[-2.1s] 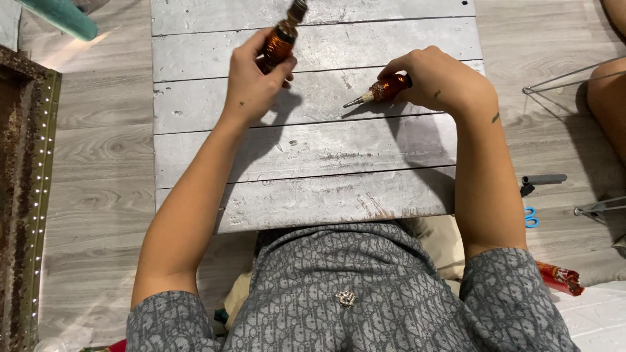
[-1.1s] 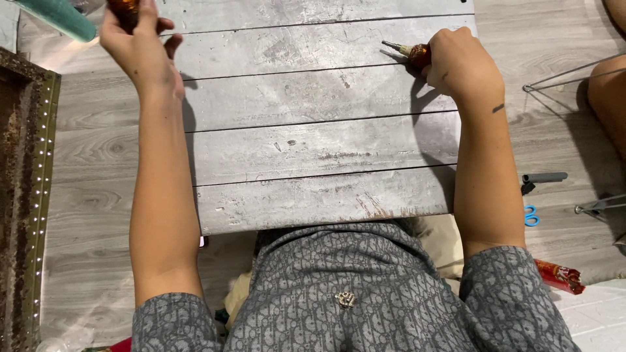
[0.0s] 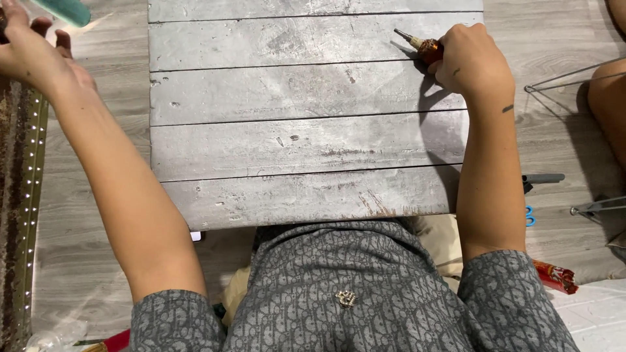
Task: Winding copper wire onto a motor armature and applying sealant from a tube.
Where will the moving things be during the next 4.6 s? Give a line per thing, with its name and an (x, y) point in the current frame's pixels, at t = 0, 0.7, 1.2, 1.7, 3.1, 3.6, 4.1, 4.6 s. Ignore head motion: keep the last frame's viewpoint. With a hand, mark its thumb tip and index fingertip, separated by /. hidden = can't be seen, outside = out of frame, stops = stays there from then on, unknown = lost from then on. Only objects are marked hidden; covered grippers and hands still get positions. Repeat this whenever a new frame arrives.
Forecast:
copper-wound motor armature: hidden outside (302, 45) (311, 65) (330, 95) (336, 113) (276, 29) (345, 110)
copper-wound motor armature with cream shaft collar: (431, 51) (432, 47) (448, 52) stops
left hand: (9, 9)/(13, 5) outside (312, 79)/(319, 55) (294, 82)/(302, 54) (314, 106)/(332, 40) (302, 116)/(339, 61) (264, 53)/outside (316, 103)/(338, 69)
right hand: (438, 70)/(448, 56) (432, 64)/(453, 46) (328, 86)/(310, 58) (334, 87)/(334, 87) (354, 94)/(353, 87) (358, 73)/(356, 74) (324, 109)/(328, 107) (367, 66)/(362, 68)

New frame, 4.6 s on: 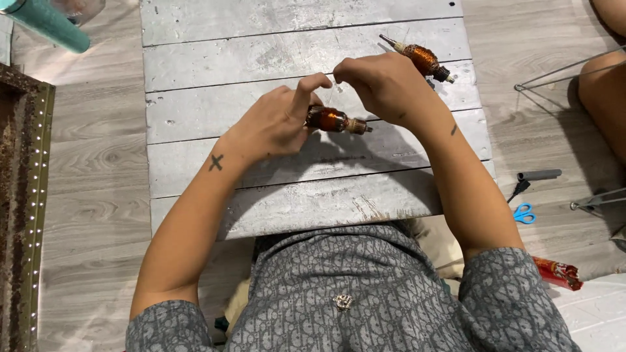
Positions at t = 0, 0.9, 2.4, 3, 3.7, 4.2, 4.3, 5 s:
copper-wound motor armature: (331, 119) (313, 106) (307, 83) (319, 96) (313, 95) (276, 56) (264, 51) (153, 22)
left hand: (304, 114)/(320, 82) (295, 119)/(303, 70) (286, 88)/(285, 73) (305, 105)/(299, 76) (300, 107)/(301, 67) (283, 76)/(281, 42) (276, 68)/(272, 37) (178, 12)/(170, 5)
right hand: (348, 77)/(343, 79) (343, 89)/(334, 86) (322, 123)/(324, 125) (336, 111)/(334, 107) (342, 105)/(322, 100) (370, 81)/(347, 51) (412, 68)/(392, 32) (417, 78)/(412, 53)

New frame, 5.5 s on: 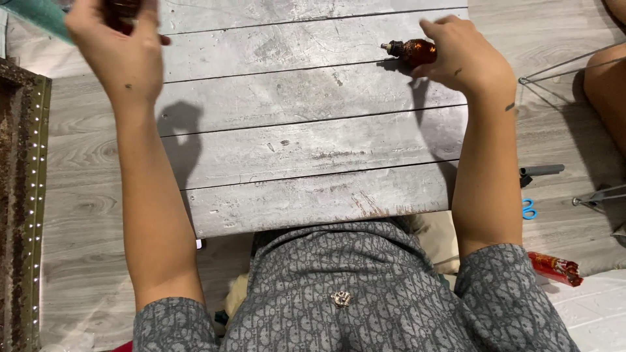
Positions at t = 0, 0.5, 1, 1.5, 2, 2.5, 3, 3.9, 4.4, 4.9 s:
copper-wound motor armature: (122, 10) (283, 56) (292, 56) (326, 105) (296, 60) (330, 106) (308, 68) (328, 96) (333, 96) (339, 107)
left hand: outside (288, 81)/(295, 48) (299, 86)/(304, 58) (313, 120)/(318, 98) (287, 79)/(281, 23) (302, 100)/(326, 68) (293, 86)/(294, 37) (314, 91)/(332, 59) (316, 91)/(336, 65) (328, 95)/(340, 89)
right hand: (415, 79)/(423, 24) (300, 113)/(288, 61) (303, 115)/(290, 112) (348, 77)/(338, 77) (318, 108)/(324, 107) (347, 73)/(346, 74) (329, 109)/(332, 107) (341, 80)/(336, 75) (348, 79)/(341, 72) (350, 70)/(345, 75)

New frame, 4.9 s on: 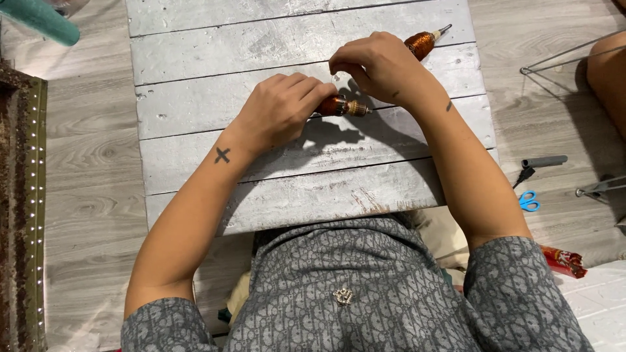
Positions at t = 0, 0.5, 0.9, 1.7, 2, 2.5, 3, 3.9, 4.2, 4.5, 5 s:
copper-wound motor armature: (331, 105) (335, 118) (331, 121) (333, 121) (333, 120) (293, 58) (276, 40) (213, 26) (147, 15) (9, 18) (28, 45)
copper-wound motor armature with cream shaft collar: (418, 46) (418, 46) (418, 46) (418, 46) (418, 46) (418, 46) (418, 46) (385, 49) (383, 50) (380, 46) (374, 48)
left hand: (319, 93)/(331, 86) (330, 111)/(334, 103) (326, 111)/(340, 99) (326, 109)/(337, 99) (325, 107)/(337, 96) (295, 78)/(299, 34) (289, 58)/(280, 24) (234, 36)/(221, 11) (171, 10)/outside outside outside
right hand: (341, 66)/(336, 71) (340, 66)/(337, 71) (335, 86)/(333, 79) (331, 74)/(333, 76) (330, 73)/(331, 74) (326, 62)/(318, 69) (330, 64)/(321, 73) (380, 69)/(372, 32) (379, 68)/(370, 31) (376, 59)/(369, 32) (376, 64)/(368, 39)

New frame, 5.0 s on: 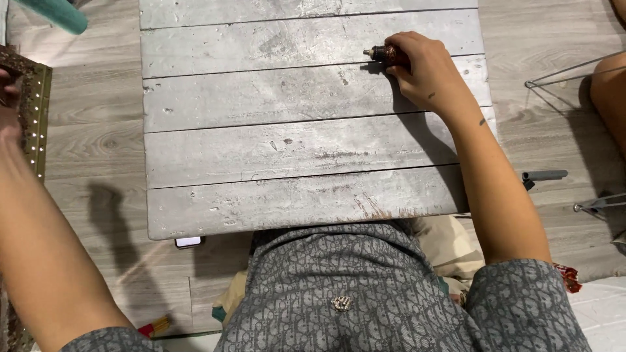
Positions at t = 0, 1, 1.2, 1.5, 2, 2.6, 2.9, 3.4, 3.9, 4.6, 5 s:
copper-wound motor armature: (44, 29) (83, 87) (155, 80) (269, 59) (288, 77) (286, 75) (297, 86) (283, 67) (319, 115) (306, 108) (293, 88)
copper-wound motor armature with cream shaft collar: (398, 55) (412, 66) stops
left hand: outside (110, 101)/(88, 66) (179, 104)/(172, 70) (274, 90)/(280, 59) (273, 88)/(272, 45) (273, 81)/(265, 18) (288, 75)/(287, 37) (269, 86)/(271, 26) (296, 110)/(317, 62) (299, 123)/(322, 91) (299, 110)/(310, 75)
right hand: (393, 69)/(387, 44) (397, 80)/(401, 12) (327, 90)/(330, 8) (297, 102)/(266, 76) (320, 78)/(315, 98) (322, 113)/(315, 116) (319, 97)/(306, 101) (318, 132)/(314, 137) (337, 89)/(328, 89) (350, 85)/(328, 59) (352, 72)/(333, 63)

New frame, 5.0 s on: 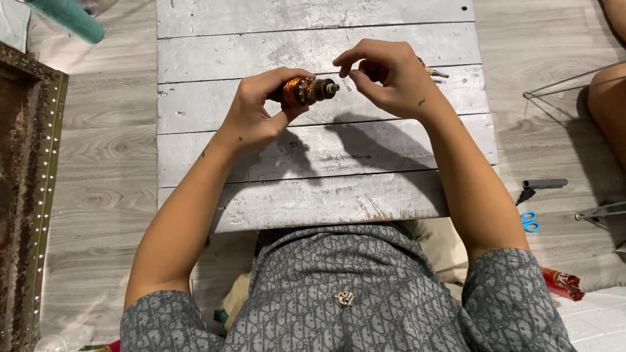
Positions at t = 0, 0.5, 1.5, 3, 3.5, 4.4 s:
copper-wound motor armature: (299, 91) (296, 90) (292, 81) (290, 73) (264, 49) (284, 68)
left hand: (305, 111)/(315, 78) (304, 111)/(312, 78) (295, 103)/(307, 69) (300, 97)/(303, 61) (286, 72)/(282, 41) (271, 85)/(277, 57)
right hand: (353, 76)/(336, 68) (349, 79)/(344, 78) (358, 87)/(349, 80) (355, 59)/(355, 63) (342, 59)/(333, 63) (327, 109)/(318, 109)

